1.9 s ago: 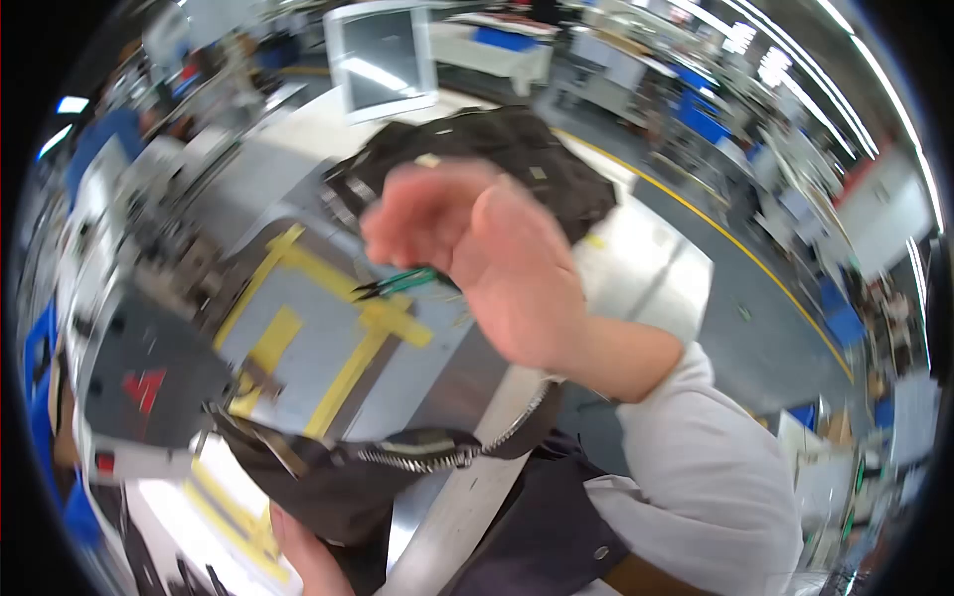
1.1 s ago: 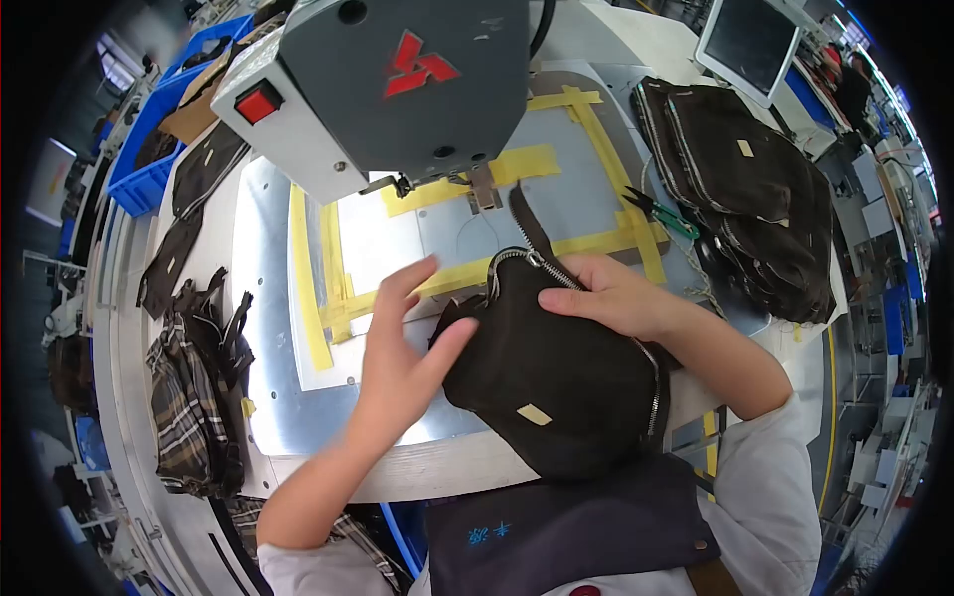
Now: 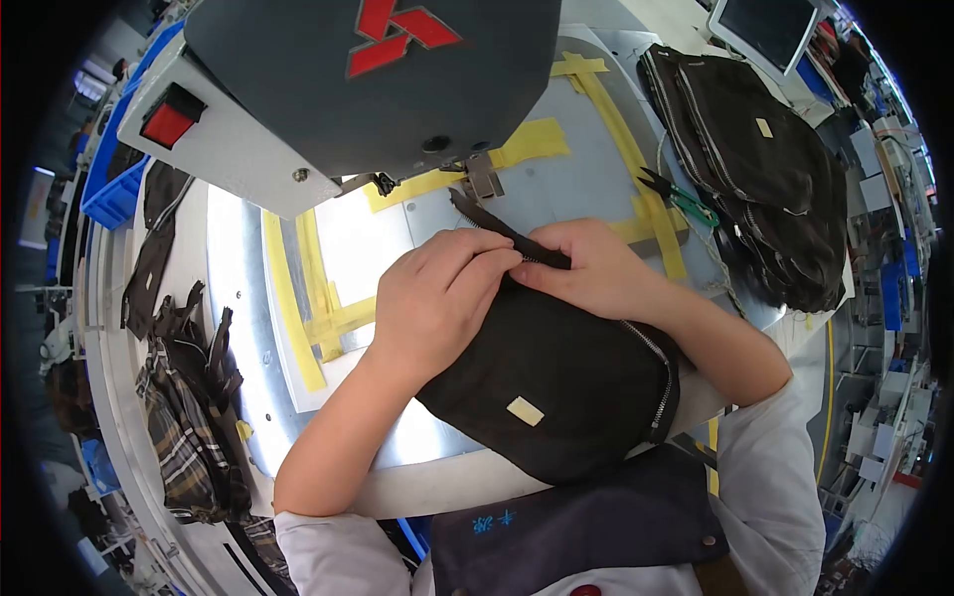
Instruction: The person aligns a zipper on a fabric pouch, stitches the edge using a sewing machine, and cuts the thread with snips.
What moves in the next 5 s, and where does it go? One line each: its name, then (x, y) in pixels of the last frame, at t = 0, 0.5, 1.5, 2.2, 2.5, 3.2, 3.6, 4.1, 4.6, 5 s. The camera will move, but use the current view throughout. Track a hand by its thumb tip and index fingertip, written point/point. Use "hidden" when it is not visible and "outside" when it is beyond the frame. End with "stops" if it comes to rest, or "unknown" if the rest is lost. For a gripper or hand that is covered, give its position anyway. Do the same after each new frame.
black zippered fabric pouch: (549, 365) (549, 367) (508, 375) (513, 385) stops
left hand: (492, 265)/(504, 254) (448, 260)/(453, 261) (467, 244)/(459, 231) (476, 269)/(472, 255) (479, 269)/(472, 252) (481, 268)/(478, 258) (483, 268)/(475, 251) (470, 271)/(469, 252) (465, 267)/(463, 248) (482, 266)/(478, 249)
right hand: (516, 273)/(525, 271) (528, 279)/(534, 282) (500, 255)/(509, 240) (505, 270)/(501, 256) (503, 262)/(497, 248) (502, 245)/(495, 238) (501, 245)/(497, 237) (498, 249)/(496, 234) (508, 262)/(504, 246) (501, 251)/(500, 239)

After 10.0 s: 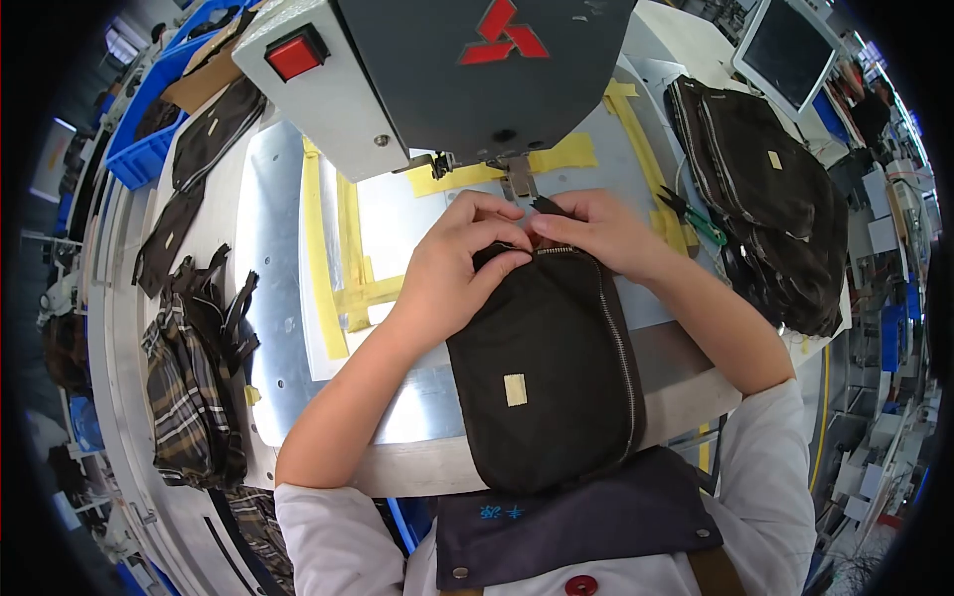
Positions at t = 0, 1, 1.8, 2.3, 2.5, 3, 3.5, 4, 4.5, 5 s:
left hand: (520, 259)/(520, 247) (519, 263)/(525, 249) (512, 271)/(529, 257) (514, 278)/(533, 267) (513, 274)/(530, 260) (514, 268)/(527, 259) (506, 258)/(503, 244) (509, 248)/(498, 236) (511, 255)/(500, 244) (497, 249)/(487, 236)
right hand: (540, 229)/(536, 240) (531, 239)/(522, 246) (525, 229)/(518, 243) (538, 263)/(523, 257) (529, 247)/(509, 238) (525, 243)/(524, 250) (536, 247)/(536, 244) (535, 248)/(536, 239) (533, 240)/(533, 244) (544, 225)/(535, 223)

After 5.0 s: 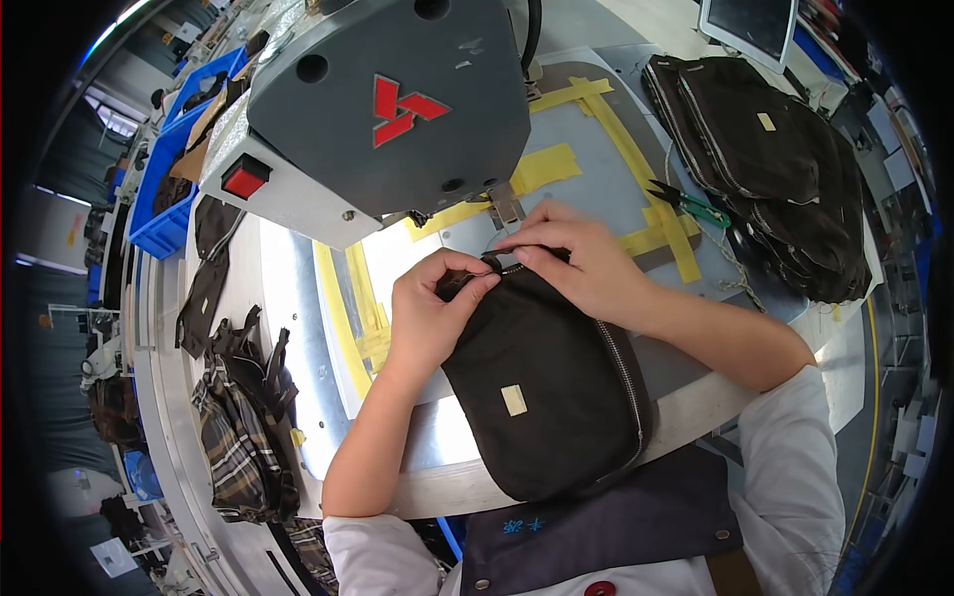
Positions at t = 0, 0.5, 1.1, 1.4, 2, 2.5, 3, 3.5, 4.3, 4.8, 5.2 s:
black zippered fabric pouch: (544, 381) (549, 389) (549, 388) (551, 384) (558, 381) (560, 380) (558, 387) (560, 384) stops
left hand: (489, 281)/(478, 270) (500, 289)/(495, 277) (503, 289)/(493, 283) (494, 283)/(485, 280) (495, 284)/(487, 272) (496, 288)/(495, 277) (500, 289)/(490, 285) (496, 280)/(491, 275) (493, 275)/(488, 272) (486, 266)/(479, 264) (490, 274)/(484, 271)
right hand: (523, 253)/(516, 251) (529, 284)/(526, 278) (514, 269)/(513, 267) (515, 281)/(513, 274) (521, 271)/(521, 267) (518, 273)/(519, 263) (519, 285)/(521, 274) (517, 278)/(523, 269) (522, 279)/(523, 263) (525, 266)/(526, 257) (534, 264)/(539, 264)

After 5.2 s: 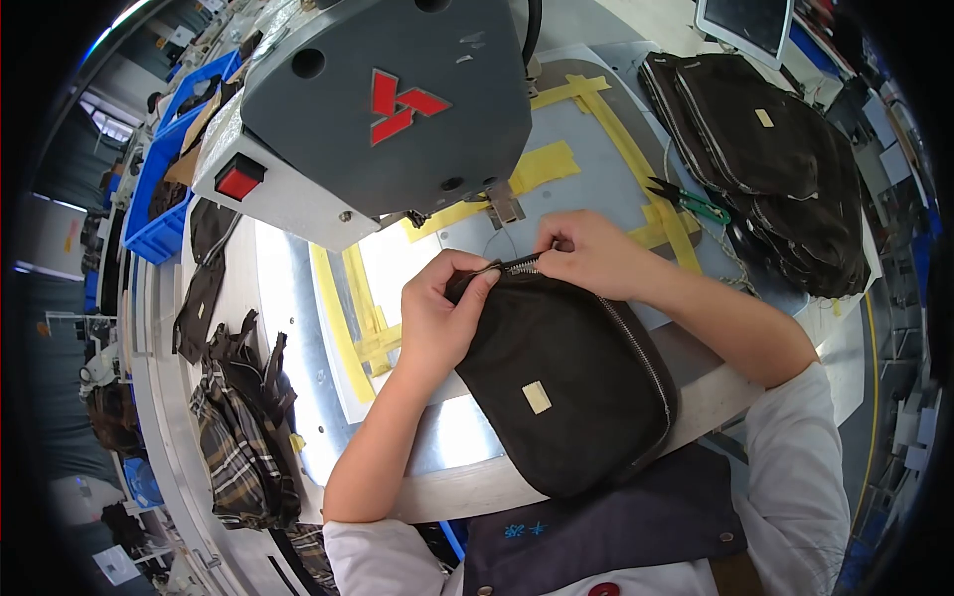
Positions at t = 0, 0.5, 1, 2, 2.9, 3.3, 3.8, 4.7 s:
black zippered fabric pouch: (563, 378) (569, 376) (571, 378) (568, 390) (569, 339) (564, 328) (558, 324) (552, 326)
left hand: (490, 275)/(483, 271) (494, 285)/(496, 273) (494, 271)/(487, 267) (511, 323)/(511, 318) (493, 240)/(481, 234) (491, 227)/(476, 224) (493, 220)/(477, 206) (483, 209)/(465, 196)
right hand: (535, 263)/(539, 264) (531, 281)/(531, 264) (524, 276)/(525, 264) (563, 322)/(549, 305) (528, 220)/(534, 203) (526, 212)/(526, 197) (528, 211)/(522, 209) (526, 226)/(505, 221)

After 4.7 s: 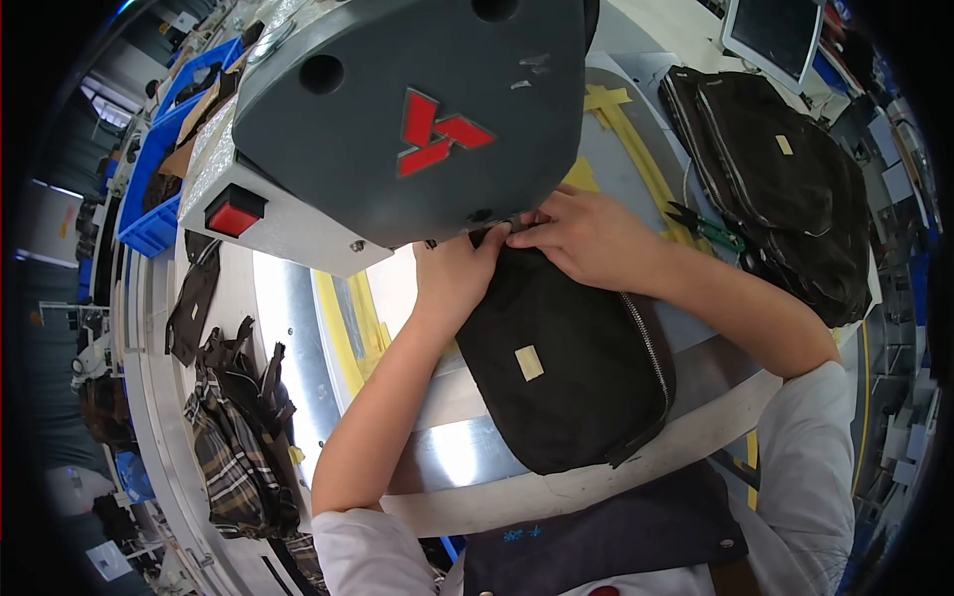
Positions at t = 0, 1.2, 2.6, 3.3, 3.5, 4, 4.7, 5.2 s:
left hand: (498, 226)/(478, 211) (521, 282)/(510, 241) (510, 283)/(507, 248) (511, 283)/(505, 250) (510, 283)/(504, 249) (510, 281)/(507, 247) (504, 285)/(502, 243) (502, 289)/(503, 245)
right hand: (543, 249)/(522, 243) (543, 216)/(541, 202) (539, 214)/(542, 202) (542, 218)/(539, 219) (547, 229)/(544, 228) (541, 243)/(536, 232) (546, 243)/(527, 231) (549, 243)/(531, 235)

